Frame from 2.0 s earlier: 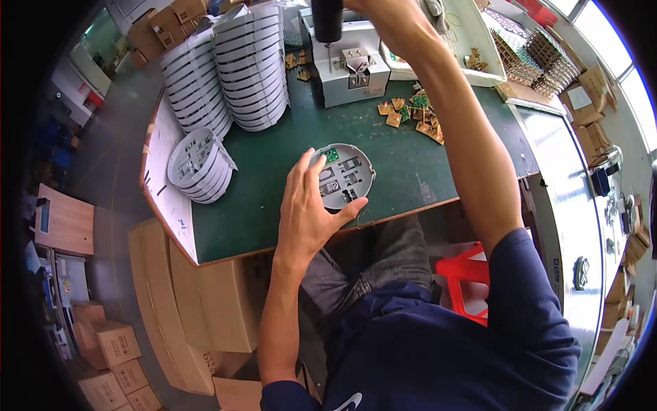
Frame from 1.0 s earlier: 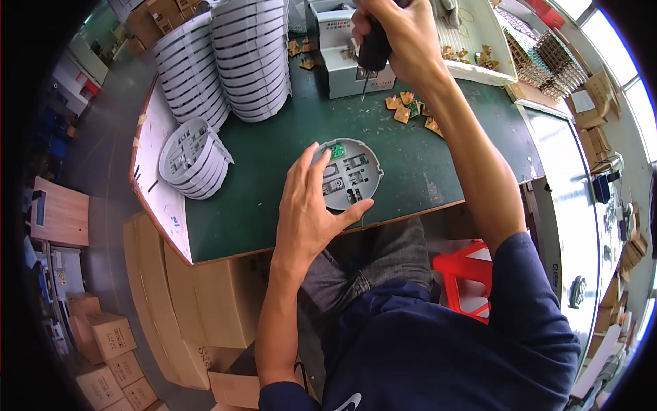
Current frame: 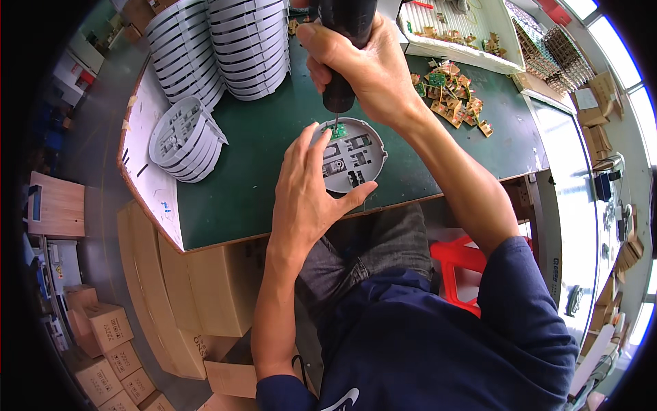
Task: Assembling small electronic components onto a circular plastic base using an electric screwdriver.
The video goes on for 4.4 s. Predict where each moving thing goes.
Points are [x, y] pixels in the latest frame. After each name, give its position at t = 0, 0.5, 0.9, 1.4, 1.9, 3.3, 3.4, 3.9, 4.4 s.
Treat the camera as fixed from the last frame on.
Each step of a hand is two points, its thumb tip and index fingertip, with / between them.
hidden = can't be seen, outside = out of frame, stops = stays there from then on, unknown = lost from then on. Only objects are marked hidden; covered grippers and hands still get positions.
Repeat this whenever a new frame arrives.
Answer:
black electric screwdriver: [346, 43] [339, 46] [341, 17] outside stops
round gray plastic base: [350, 155] [351, 155] [343, 155] [563, 130] [574, 300] stops
round gray plastic base: [177, 130] [177, 130] [177, 130] [177, 130] [153, 113] [199, 338] [215, 383] hidden hidden
round gray plastic base: hidden hidden hidden hidden [178, 141] [178, 141] [178, 141] [178, 141] [186, 118]
small green and tan circuit board: hidden hidden hidden hidden hidden [422, 125] [421, 124] [410, 135] [410, 137]
left hand: [369, 185]/[327, 129] [369, 182]/[327, 128] [367, 183]/[317, 122] [218, 135]/[182, 86] [174, 127]/[158, 87] [196, 363]/[186, 322] [218, 402]/[200, 375] [161, 357]/[149, 335] [208, 137]/[169, 110]
right hand: [300, 27]/[297, 9] [289, 44]/[301, 38] [295, 19]/[307, 10] [556, 139]/[561, 115] [501, 134]/[505, 119] [424, 134]/[416, 110] [420, 134]/[412, 109] [409, 146]/[404, 124] [406, 152]/[405, 128]

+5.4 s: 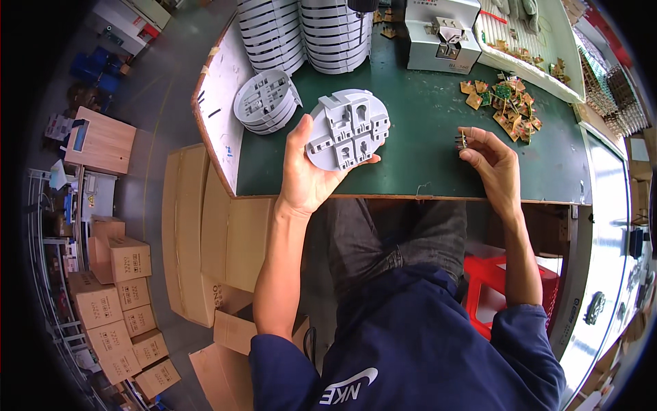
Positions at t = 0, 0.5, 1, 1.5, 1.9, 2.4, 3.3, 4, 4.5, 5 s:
black electric screwdriver: [362, 6] [362, 6] [362, 6] [362, 6] [362, 6] [362, 6] [362, 6] [362, 6] [362, 6] [396, 3]
round gray plastic base: [347, 129] [222, 288] hidden hidden hidden hidden hidden hidden hidden hidden
round gray plastic base: [264, 96] [264, 96] [264, 96] [267, 86] [290, 128] [327, 128] [409, 125] [411, 129] stops
small green and tan circuit board: [462, 140] [476, 135] [472, 134] [467, 136] [468, 134] [464, 137] [445, 141] [409, 102] [402, 108] [400, 108]
left hand: [299, 110]/[356, 102] [210, 308]/[211, 276] [174, 303]/[174, 278] [287, 105]/[253, 71] [232, 117]/[303, 94] [280, 113]/[340, 100] [423, 147]/[427, 134] [432, 167]/[384, 94] [425, 160]/[394, 105] [426, 160]/[392, 108]
right hand: [460, 153]/[461, 130] [477, 144]/[475, 125] [473, 145]/[472, 126] [466, 147]/[465, 127] [465, 146]/[465, 126] [463, 148]/[463, 128] [445, 158]/[438, 130] [415, 113]/[409, 93] [411, 115]/[401, 95] outside

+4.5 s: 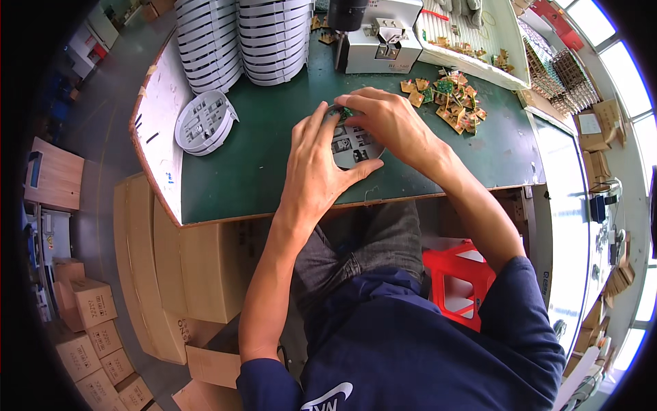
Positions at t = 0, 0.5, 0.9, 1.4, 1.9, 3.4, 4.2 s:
black electric screwdriver: [347, 14] [358, 9] [368, 4] [405, 2] [419, 29] [373, 41] [353, 40]
right hand: [354, 119]/[342, 100] outside outside outside outside [340, 4]/outside [317, 15]/outside

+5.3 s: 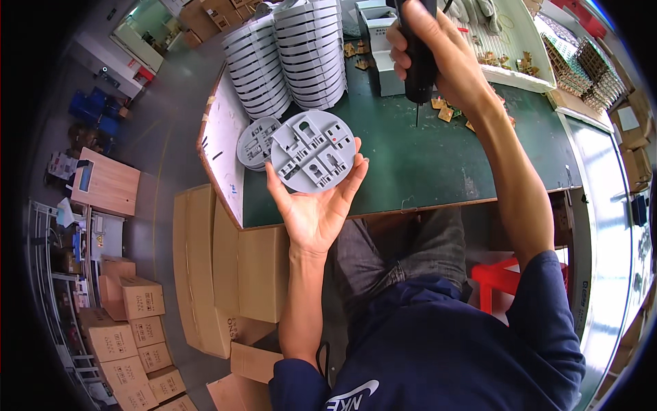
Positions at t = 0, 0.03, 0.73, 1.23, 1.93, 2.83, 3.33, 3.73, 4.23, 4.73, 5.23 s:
black electric screwdriver: [419, 49] [417, 50] [410, 57] [385, 66] [374, 83] [386, 65] [387, 50] [351, 42] stops
round gray plastic base: [313, 151] [312, 152] [336, 150] [383, 161] hidden [384, 160] [380, 165] [380, 171] [376, 170] [371, 169] [371, 169]
small green and tan circuit board: hidden hidden hidden [374, 140] hidden [374, 140] [376, 144] [381, 152] [386, 145] [392, 160] [400, 170]
left hand: [260, 165]/[326, 132] [260, 166]/[326, 133] [302, 156]/[331, 134] [402, 187]/[364, 141] unknown
right hand: outside/[397, 22] outside/[394, 21] outside [343, 38]/[344, 19] [334, 44]/[345, 56] outside outside [405, 150]/[380, 145] [404, 148]/[376, 136] [399, 186]/[389, 148] [403, 184]/[390, 160]

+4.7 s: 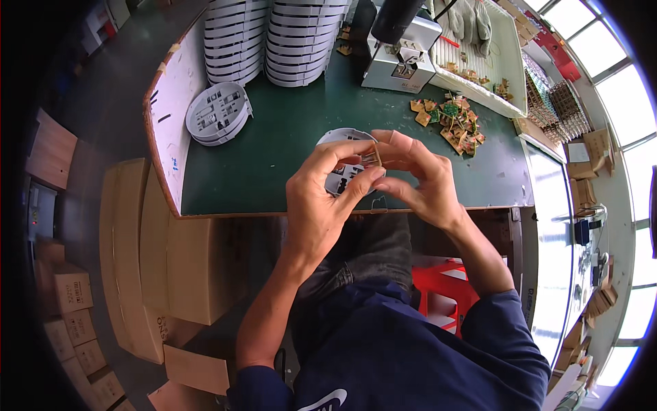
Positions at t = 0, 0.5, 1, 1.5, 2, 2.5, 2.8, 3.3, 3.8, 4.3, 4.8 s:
black electric screwdriver: [395, 18] [395, 18] [395, 18] [395, 18] [395, 18] [395, 18] [397, 24] [399, 32] [401, 39] [396, 74] [385, 77]
round gray plastic base: [347, 161] [347, 161] [347, 161] [347, 161] [355, 162] [353, 163] [354, 161] [356, 162] [361, 162] stops
small green and tan circuit board: [375, 154] [382, 167] [380, 173] [386, 161] [355, 134] [354, 137] [349, 138] [354, 139] stops
left hand: [376, 170]/[366, 143] [367, 173]/[367, 158] [363, 177]/[364, 163] [360, 189]/[348, 144] [374, 191]/[335, 131] [372, 189]/[341, 138] stops
right hand: [375, 183]/[374, 140] [378, 182]/[370, 153] [376, 188]/[368, 159] [381, 183]/[371, 152] [359, 144]/[363, 124] [360, 146]/[359, 124] [363, 147]/[361, 133] [374, 151]/[362, 134] outside [384, 31]/[378, 52] [361, 46]/[371, 73]

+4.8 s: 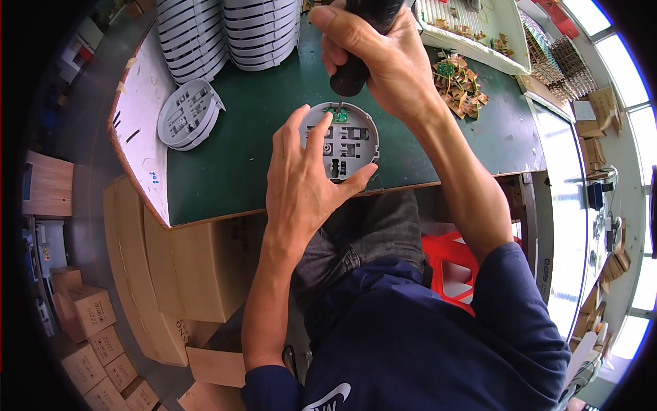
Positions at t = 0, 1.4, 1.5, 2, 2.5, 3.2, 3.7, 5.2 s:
black electric screwdriver: [362, 41] outside stops
round gray plastic base: [340, 141] [570, 202] [571, 204] [578, 231] stops
round gray plastic base: [187, 113] [198, 95] [192, 106] [241, 124] [294, 127] [252, 156] outside hidden
round gray plastic base: hidden hidden hidden [195, 115] [195, 115] [195, 115] [195, 115] [265, 126]
small green and tan circuit board: hidden hidden hidden [468, 104] [485, 97] [401, 112] [406, 111] [394, 119]
left hand: [365, 166]/[325, 116] [208, 119]/[188, 92] [202, 128]/[182, 100] [269, 155]/[232, 98] [222, 115]/[315, 94] [183, 160]/[260, 115] outside [203, 127]/[268, 91]
right hand: [315, 9]/[336, 38] [562, 198]/[574, 188] [553, 171]/[567, 160] [468, 105]/[473, 98] [488, 104]/[477, 88] [403, 119]/[395, 102] [409, 117]/[400, 102] [397, 133]/[394, 111]

